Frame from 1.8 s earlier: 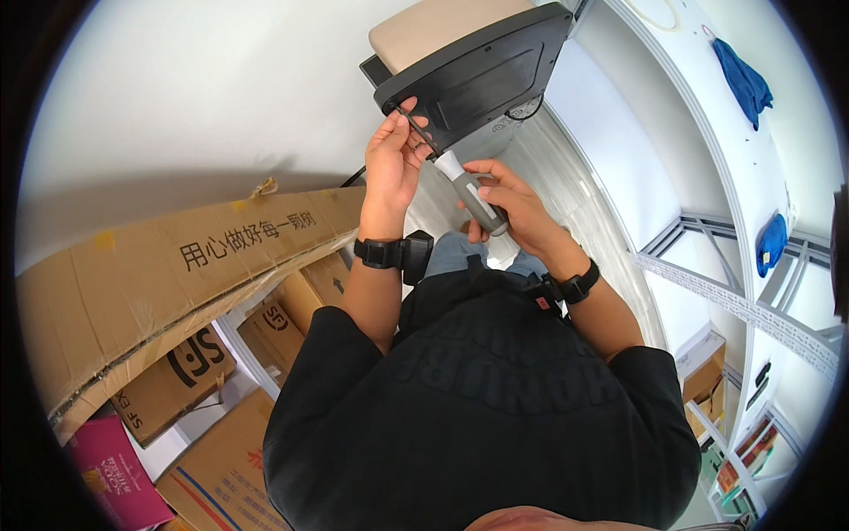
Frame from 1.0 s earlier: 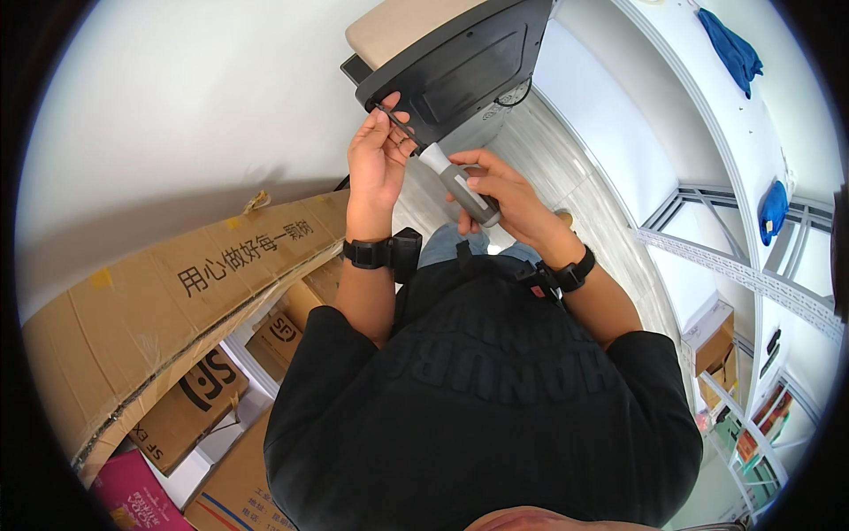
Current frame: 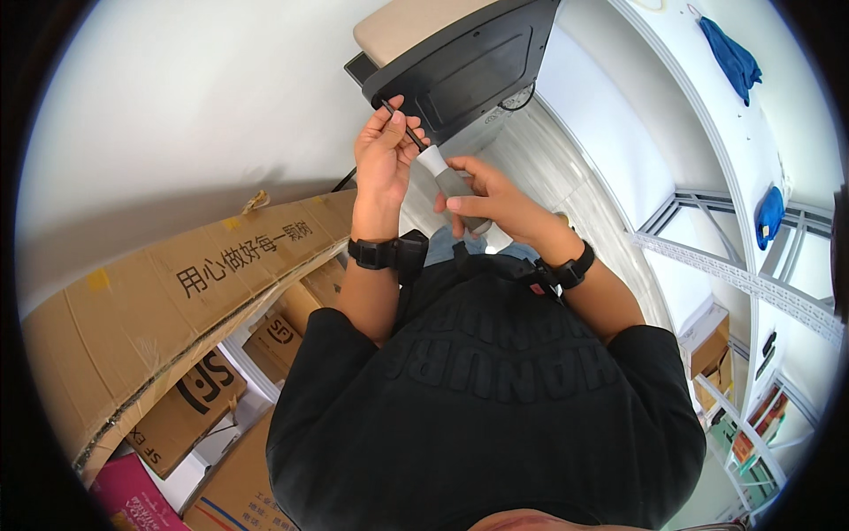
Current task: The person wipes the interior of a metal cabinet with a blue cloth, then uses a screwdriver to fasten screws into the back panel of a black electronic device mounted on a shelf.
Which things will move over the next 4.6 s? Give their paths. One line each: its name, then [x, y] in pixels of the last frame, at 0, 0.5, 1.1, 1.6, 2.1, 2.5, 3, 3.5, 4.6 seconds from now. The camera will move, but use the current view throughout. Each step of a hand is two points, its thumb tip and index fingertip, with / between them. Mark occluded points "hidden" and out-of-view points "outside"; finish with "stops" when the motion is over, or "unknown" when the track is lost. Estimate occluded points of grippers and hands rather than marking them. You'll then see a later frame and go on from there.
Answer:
gray-handled screwdriver: [439, 169] [439, 171] [439, 174] [442, 170] [443, 173] [439, 173] [440, 175] [439, 176] [623, 185]
left hand: [397, 111]/[402, 101] [399, 113]/[405, 102] [398, 116]/[407, 105] [403, 118]/[407, 107] [403, 115]/[404, 107] [398, 117]/[400, 104] [401, 116]/[402, 106] [397, 119]/[403, 105] [591, 102]/[600, 106]
right hand: [450, 205]/[439, 171] [450, 221]/[442, 181] [460, 220]/[447, 183] [463, 212]/[449, 180] [453, 226]/[450, 184] [463, 206]/[444, 184] [452, 218]/[452, 188] [460, 218]/[449, 182] [640, 222]/[621, 197]

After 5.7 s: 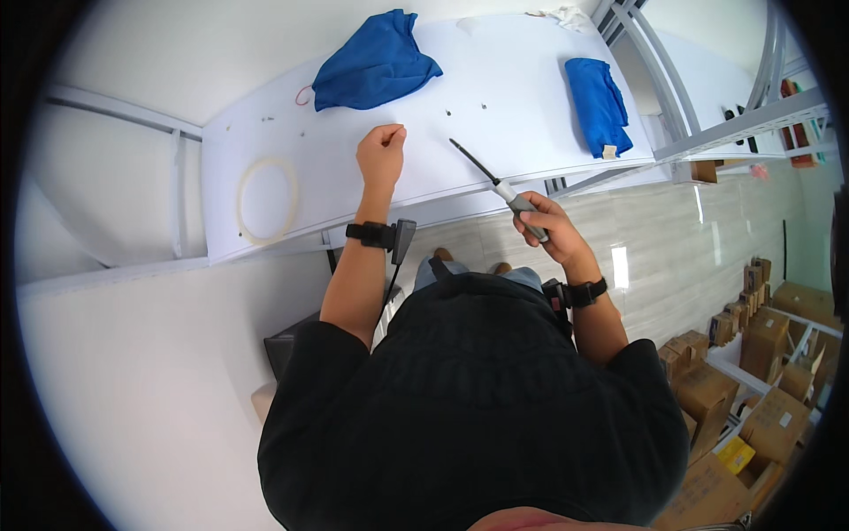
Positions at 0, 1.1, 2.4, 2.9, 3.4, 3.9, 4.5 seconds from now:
gray-handled screwdriver: [505, 192] [444, 236] [372, 342] stops
left hand: [401, 132]/[401, 131] [364, 241]/[369, 231] [331, 347]/[332, 337] [332, 344]/[333, 335] [331, 343]/[333, 336] [333, 340]/[335, 339] [337, 338]/[340, 338]
right hand: [523, 215]/[517, 208] [467, 244]/[460, 242] [385, 340]/[383, 339] [387, 336]/[384, 337] [385, 344]/[382, 335] [382, 351]/[379, 341] [388, 355]/[376, 339]

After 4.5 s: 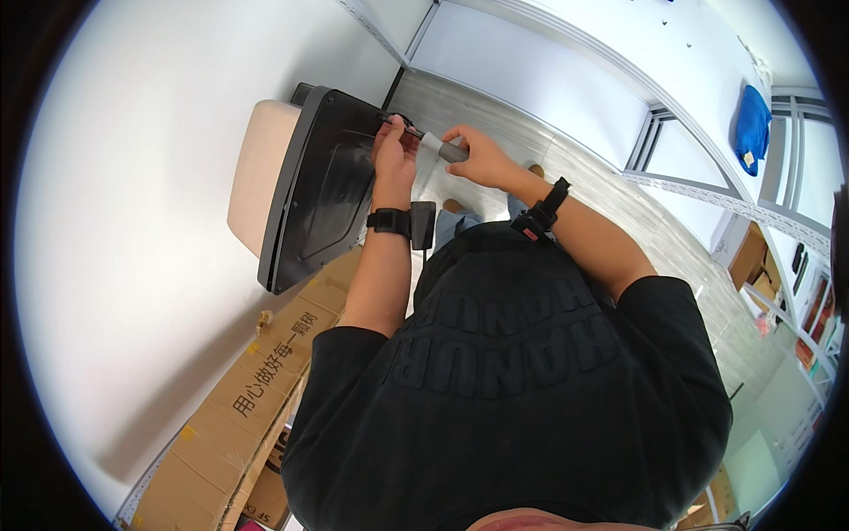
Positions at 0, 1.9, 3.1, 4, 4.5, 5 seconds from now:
gray-handled screwdriver: [431, 142] [435, 147] [491, 136] [673, 126] [689, 157] [681, 147]
small metal screw: hidden hidden [431, 97] [648, 21] [688, 58] [692, 72]
left hand: [394, 118]/[395, 120] [388, 120]/[389, 118] [423, 98]/[428, 93] [623, 15]/[626, 20] [671, 57]/[669, 55] [655, 52]/[653, 48]
right hand: [446, 164]/[443, 141] [454, 165]/[450, 154] [512, 166]/[503, 151] [683, 150]/[676, 143] [691, 177]/[687, 172] [685, 170]/[681, 163]

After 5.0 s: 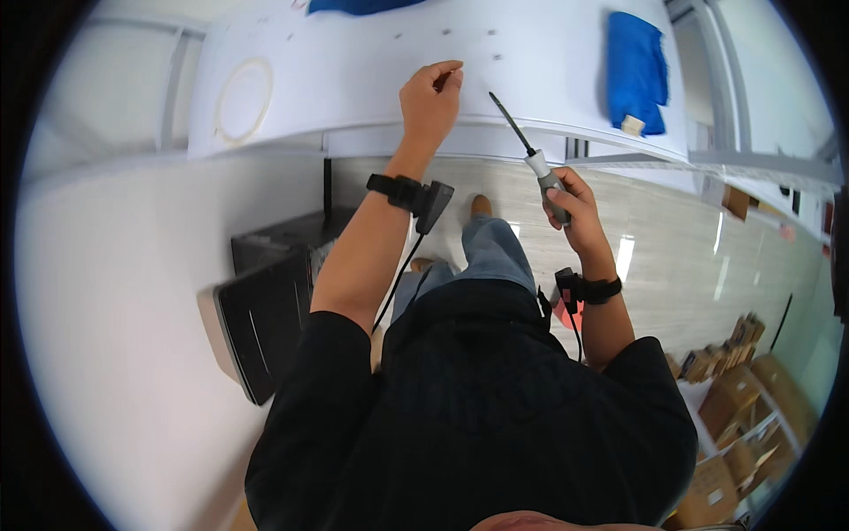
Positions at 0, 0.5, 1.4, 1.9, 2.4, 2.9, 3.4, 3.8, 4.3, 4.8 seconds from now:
gray-handled screwdriver: [537, 165] [369, 296] [333, 360] stops
left hand: [459, 75]/[460, 70] [321, 296]/[327, 283] [302, 353]/[302, 344] stops
right hand: [550, 190]/[546, 181] [384, 300]/[384, 296] [342, 369]/[343, 362] [339, 370]/[340, 361] [344, 378]/[339, 360] [341, 371]/[339, 360] [345, 374]/[342, 357] [345, 374]/[342, 359] [342, 370]/[345, 362] [348, 374]/[343, 356]

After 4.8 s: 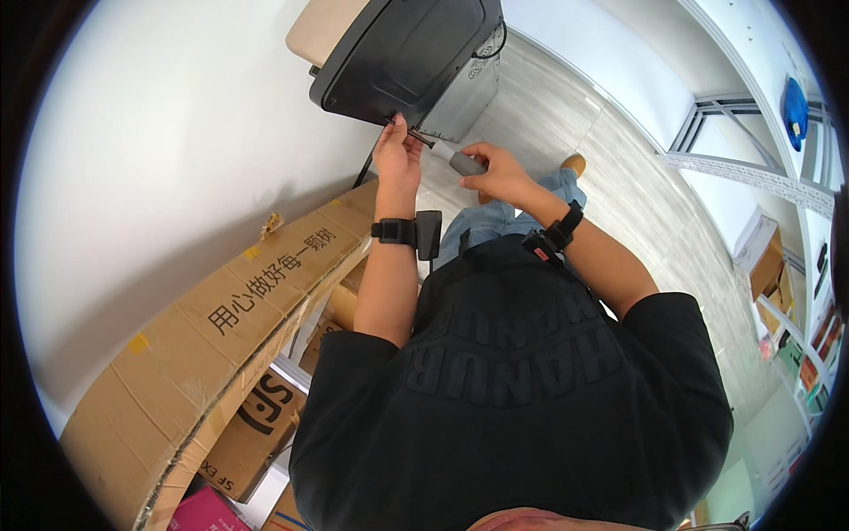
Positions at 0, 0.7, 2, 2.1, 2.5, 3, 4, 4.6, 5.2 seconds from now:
gray-handled screwdriver: [443, 151] [444, 156] [442, 153] [442, 153] [441, 156] [440, 156] [453, 155] [629, 124] [715, 103]
small metal screw: hidden hidden hidden hidden hidden hidden [390, 118] [584, 57] outside
left hand: [398, 118]/[399, 116] [392, 122]/[400, 115] [396, 120]/[401, 116] [396, 120]/[400, 117] [392, 122]/[400, 116] [393, 120]/[398, 115] [397, 127]/[402, 117] [580, 52]/[588, 55] outside
right hand: [460, 180]/[460, 155] [464, 166]/[456, 159] [460, 176]/[457, 155] [459, 175]/[456, 155] [460, 172]/[453, 158] [457, 169]/[450, 162] [475, 168]/[467, 158] [649, 144]/[634, 134] [731, 125]/[716, 113]

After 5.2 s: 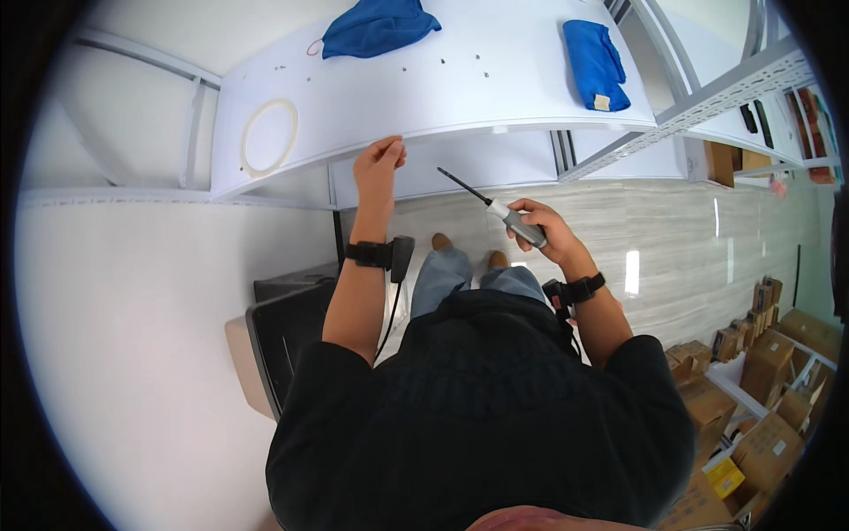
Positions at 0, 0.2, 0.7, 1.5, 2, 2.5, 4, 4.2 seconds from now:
gray-handled screwdriver: [499, 210] [496, 189] [491, 176] [409, 233] [395, 367] [391, 377] stops
small metal screw: [401, 138] [406, 108] hidden hidden hidden hidden hidden hidden
left hand: [396, 140]/[400, 139] [405, 111]/[405, 109] [414, 100]/[414, 97] [361, 256]/[366, 244] [362, 373]/[362, 364] stops
right hand: [525, 215]/[509, 211] [522, 196]/[508, 191] [513, 187]/[501, 182] [427, 223]/[420, 228] [401, 362]/[400, 363] [400, 377]/[398, 374] [399, 377]/[399, 372] [401, 378]/[402, 368]

